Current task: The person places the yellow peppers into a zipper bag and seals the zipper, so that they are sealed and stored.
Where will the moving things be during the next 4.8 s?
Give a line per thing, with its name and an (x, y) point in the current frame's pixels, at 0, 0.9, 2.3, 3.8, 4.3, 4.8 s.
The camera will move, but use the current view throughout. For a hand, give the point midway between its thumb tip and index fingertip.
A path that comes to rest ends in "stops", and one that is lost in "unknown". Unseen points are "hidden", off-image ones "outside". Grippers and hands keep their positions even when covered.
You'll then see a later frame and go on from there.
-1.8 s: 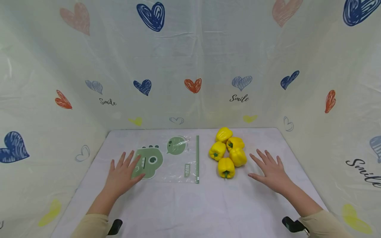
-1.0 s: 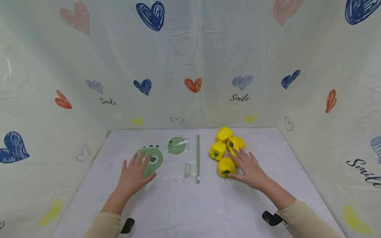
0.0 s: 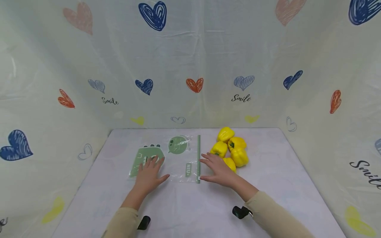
left hand: (163, 168) (170, 170) (161, 178) (154, 176) (152, 174) (157, 177)
right hand: (198, 170) (190, 170) (188, 170) (185, 173) (185, 175) (185, 177)

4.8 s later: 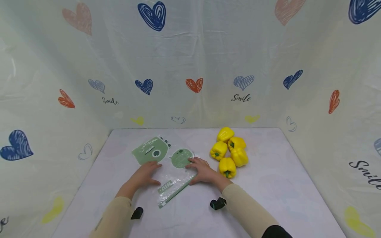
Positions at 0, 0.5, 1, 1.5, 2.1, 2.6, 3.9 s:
left hand: (157, 177) (162, 181) (160, 179) (162, 181) (170, 186) (171, 186) (164, 184)
right hand: (185, 177) (184, 176) (184, 173) (183, 173) (183, 172) (183, 172) (180, 172)

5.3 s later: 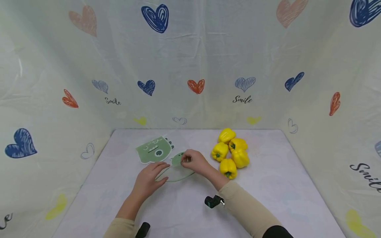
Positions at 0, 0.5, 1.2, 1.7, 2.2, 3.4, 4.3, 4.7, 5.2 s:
left hand: (166, 174) (168, 177) (169, 169) (170, 166) (171, 166) (171, 166) (170, 168) (169, 171) (170, 171)
right hand: (179, 164) (177, 159) (181, 154) (199, 154) (215, 161) (226, 171) (225, 173) (225, 173) (223, 176)

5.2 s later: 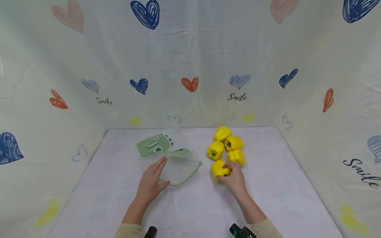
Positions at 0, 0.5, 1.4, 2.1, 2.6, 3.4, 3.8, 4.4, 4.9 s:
yellow bell pepper: (220, 171) (211, 173) (188, 175) (183, 174) (181, 171) (180, 166) (179, 162) stops
right hand: (219, 175) (211, 177) (188, 179) (180, 176) (178, 171) (176, 162) (176, 161) (175, 162) (176, 167)

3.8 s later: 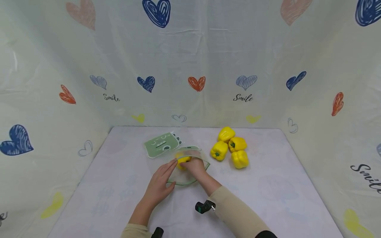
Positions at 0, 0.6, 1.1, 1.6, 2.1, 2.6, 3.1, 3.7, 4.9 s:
right hand: (180, 160) (179, 160) (180, 165) (184, 171) (193, 174) (212, 168) (229, 164) (236, 160) (236, 158)

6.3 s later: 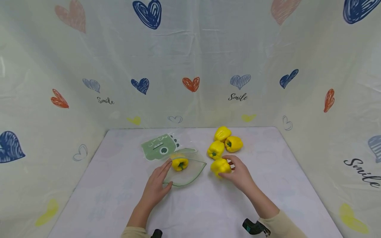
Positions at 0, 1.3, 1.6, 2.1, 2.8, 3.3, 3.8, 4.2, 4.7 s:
yellow bell pepper: (221, 168) (195, 178) (192, 178) (188, 175) (185, 169) (182, 167) (181, 163) (180, 160) (179, 158)
right hand: (220, 167) (195, 177) (193, 177) (189, 175) (186, 171) (182, 168) (181, 163) (179, 161) (178, 158)

